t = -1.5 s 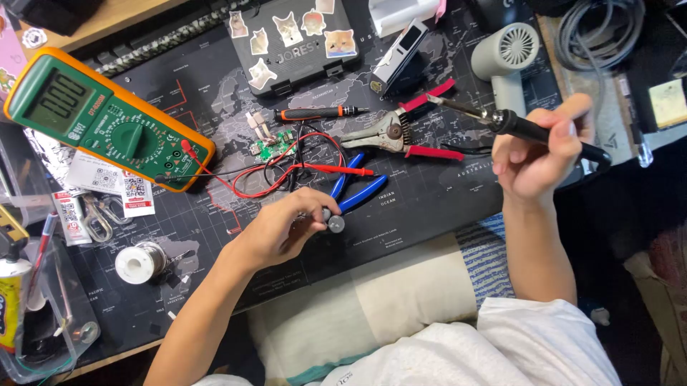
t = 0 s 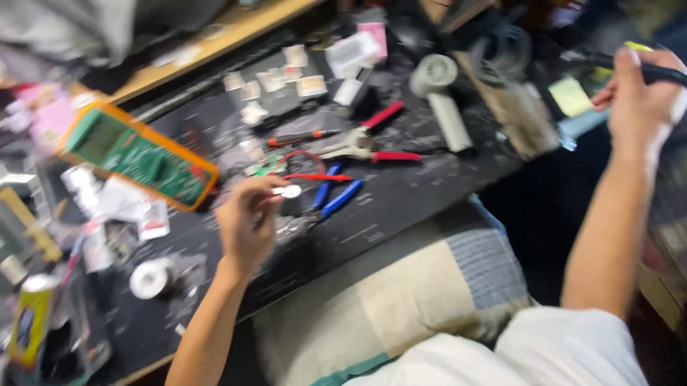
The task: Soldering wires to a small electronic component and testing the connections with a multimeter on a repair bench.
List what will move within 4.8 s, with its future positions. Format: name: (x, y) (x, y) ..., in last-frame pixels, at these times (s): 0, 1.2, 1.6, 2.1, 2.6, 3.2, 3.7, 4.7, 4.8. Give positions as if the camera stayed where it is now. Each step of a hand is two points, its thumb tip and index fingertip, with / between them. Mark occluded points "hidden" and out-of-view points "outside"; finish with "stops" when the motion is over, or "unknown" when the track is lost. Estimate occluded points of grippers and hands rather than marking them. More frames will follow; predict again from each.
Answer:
grey cylindrical battery with wires: (279, 194) (238, 185) (248, 183) (249, 183) (247, 179) (258, 177) (249, 175) (262, 183) (261, 183)
grey cylindrical battery with wires: (292, 197) (258, 174) (266, 177) (269, 176) (268, 168) (267, 167) (265, 165) (277, 172) (277, 172)
left hand: (277, 195)/(271, 194) (260, 187)/(234, 156) (259, 185)/(252, 169) (253, 180)/(252, 169) (262, 184)/(258, 167) (279, 192)/(267, 192) (281, 188)/(270, 198) (283, 196)/(275, 205) (281, 194)/(274, 205)
right hand: (625, 50)/(631, 58) (255, 191)/(252, 174) (260, 191)/(257, 176) (265, 184)/(260, 176) (265, 179)/(261, 170) (263, 172)/(257, 159) (262, 189)/(258, 177) (278, 184)/(275, 181) (280, 183)/(278, 180)

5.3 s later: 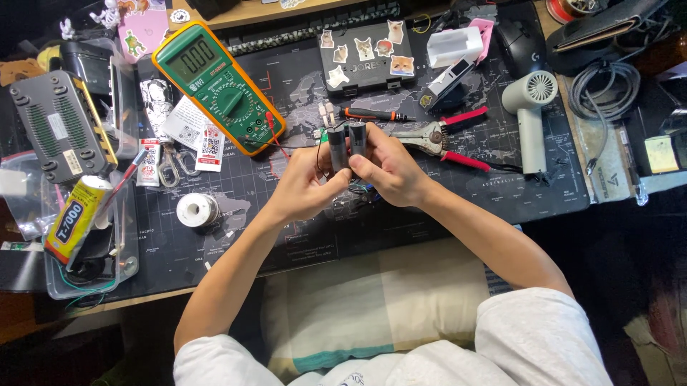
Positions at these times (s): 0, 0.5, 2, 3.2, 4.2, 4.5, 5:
grey cylindrical battery with wires: (337, 150) (338, 151) (337, 152) (337, 147) (323, 141) (333, 141) (334, 140)
grey cylindrical battery with wires: (357, 143) (357, 142) (359, 144) (366, 145) (384, 135) (379, 139) (373, 142)
left hand: (347, 172)/(340, 174) (347, 176)/(343, 176) (348, 175)/(350, 175) (348, 171)/(351, 169) (335, 164)/(349, 154) (348, 165)/(356, 157) (351, 160)/(353, 156)
right hand: (350, 152)/(347, 148) (353, 157)/(348, 154) (356, 159)/(346, 153) (359, 160)/(345, 154) (386, 143)/(371, 140) (372, 148)/(364, 144) (360, 150)/(356, 150)

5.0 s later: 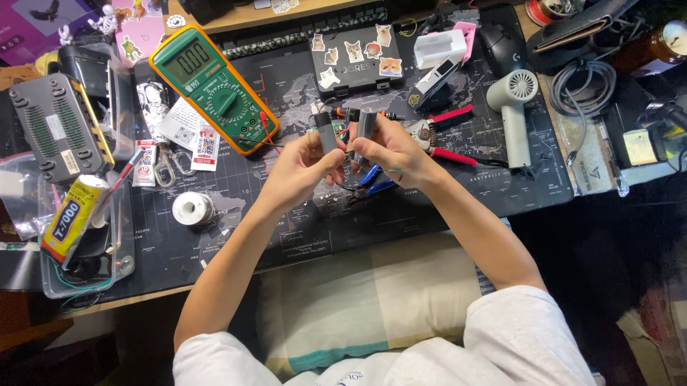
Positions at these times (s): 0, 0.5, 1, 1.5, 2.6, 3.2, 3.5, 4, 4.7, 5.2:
grey cylindrical battery with wires: (326, 134) (319, 139) (326, 141) (331, 144) (322, 143) (294, 116) (204, 123) (294, 151) (288, 113) (304, 107)
grey cylindrical battery with wires: (364, 134) (361, 136) (360, 137) (361, 140) (369, 142) (409, 153) (505, 138) (470, 159) (436, 114) (416, 88)
left hand: (343, 153)/(345, 150) (342, 163)/(342, 150) (345, 164)/(343, 158) (348, 165)/(343, 156) (343, 164)/(338, 160) (158, 151)/(150, 137) (217, 168)/(237, 110) (264, 142)/(314, 162) (274, 114)/(308, 125) (310, 129)/(321, 113)
right hand: (351, 142)/(348, 143) (350, 142)/(347, 147) (346, 153)/(346, 145) (344, 170)/(344, 162) (340, 160)/(356, 168) (376, 169)/(389, 178) (469, 154)/(467, 170) (432, 170)/(436, 171) (406, 123)/(403, 137) (385, 95)/(382, 107)

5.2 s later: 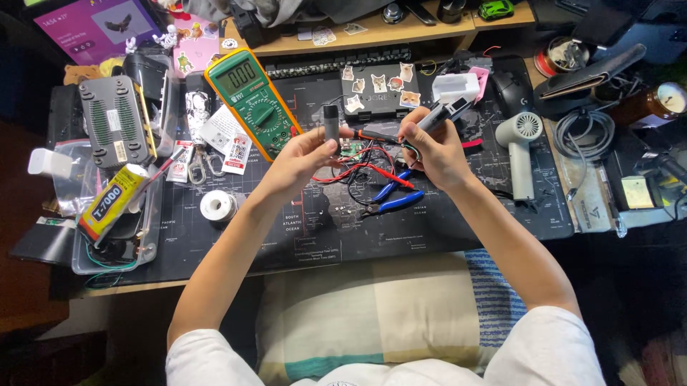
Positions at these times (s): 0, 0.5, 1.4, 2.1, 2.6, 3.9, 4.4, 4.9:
grey cylindrical battery with wires: (332, 127) (313, 123) (312, 129) (316, 133) (317, 132) (328, 141) (332, 145) (337, 150)
grey cylindrical battery with wires: (432, 120) (427, 119) (456, 112) (487, 155) (478, 183) (502, 160) (494, 166) (494, 166)
pale grey handheld blower fan: (520, 147) (520, 147) (520, 147) (520, 147) (520, 147) (524, 132) (529, 141) (529, 141)
left hand: (336, 146)/(346, 134) (327, 134)/(327, 115) (323, 141)/(323, 120) (328, 145)/(328, 128) (328, 146)/(328, 128) (337, 156)/(339, 137) (343, 161)/(346, 142) (346, 164)/(349, 142)
right hand: (405, 123)/(400, 133) (400, 118)/(401, 125) (437, 112)/(428, 118) (456, 156)/(452, 155) (443, 177)/(449, 172) (475, 169)/(485, 166) (476, 158)/(484, 140) (351, 170)/(342, 157)

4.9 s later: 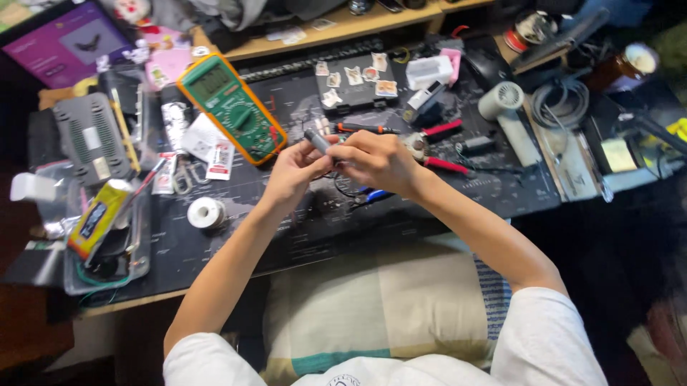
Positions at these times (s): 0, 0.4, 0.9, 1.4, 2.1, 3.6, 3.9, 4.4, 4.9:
grey cylindrical battery with wires: (321, 145) (335, 126) (352, 109) (367, 99) (324, 159) (254, 107) (236, 104) (194, 93) (222, 99)
left hand: (332, 158)/(333, 137) (320, 149)/(334, 149) (294, 139)/(315, 149) (308, 144)/(324, 154) (324, 166)/(324, 148) (249, 116)/(249, 90) (232, 109)/(222, 84) (193, 100)/(173, 81) (219, 106)/(201, 85)
right hand: (336, 163)/(326, 151) (344, 140)/(345, 128) (366, 115)/(365, 99) (377, 107)/(376, 89) (326, 159)/(317, 145) (376, 122)/(367, 118) (320, 144)/(314, 138) (294, 173)/(281, 144) (401, 157)/(389, 139)

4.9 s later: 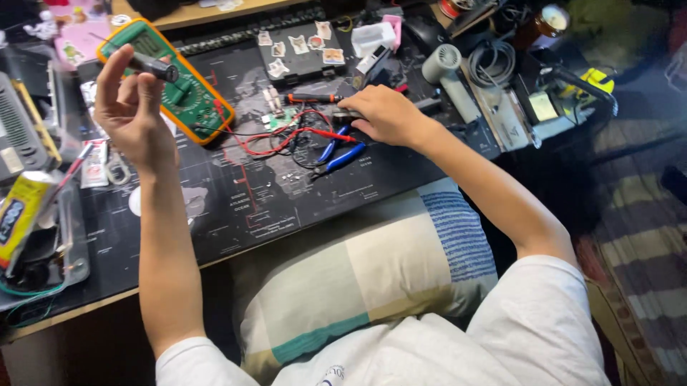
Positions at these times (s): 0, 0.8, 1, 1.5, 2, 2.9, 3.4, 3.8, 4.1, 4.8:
grey cylindrical battery with wires: (153, 66) (162, 70) (161, 72) (197, 86) (208, 92) (254, 121) (265, 123) (261, 108) (260, 110) (261, 122)
red multimeter probe: (333, 135) (333, 135) (316, 119) (335, 122) (329, 128) (317, 145) stops
black multimeter probe: hidden hidden hidden hidden hidden (293, 100) (288, 105) (281, 91) (279, 87) (281, 92)
left hand: (151, 74)/(126, 51) (170, 83)/(151, 63) (170, 86)/(154, 64) (201, 101)/(160, 72) (214, 104)/(189, 61) (268, 138)/(253, 94) (275, 133)/(270, 110) (262, 125)/(248, 84) (264, 129)/(256, 97) (263, 122)/(259, 95)
right hand: (355, 125)/(342, 107) (318, 113)/(320, 109) (311, 91)/(307, 88) (326, 109)/(319, 94) (349, 149)/(340, 126) (304, 110)/(307, 110) (295, 94)/(295, 95) (279, 97)/(259, 73) (279, 93)/(268, 92) (279, 96)/(266, 89)

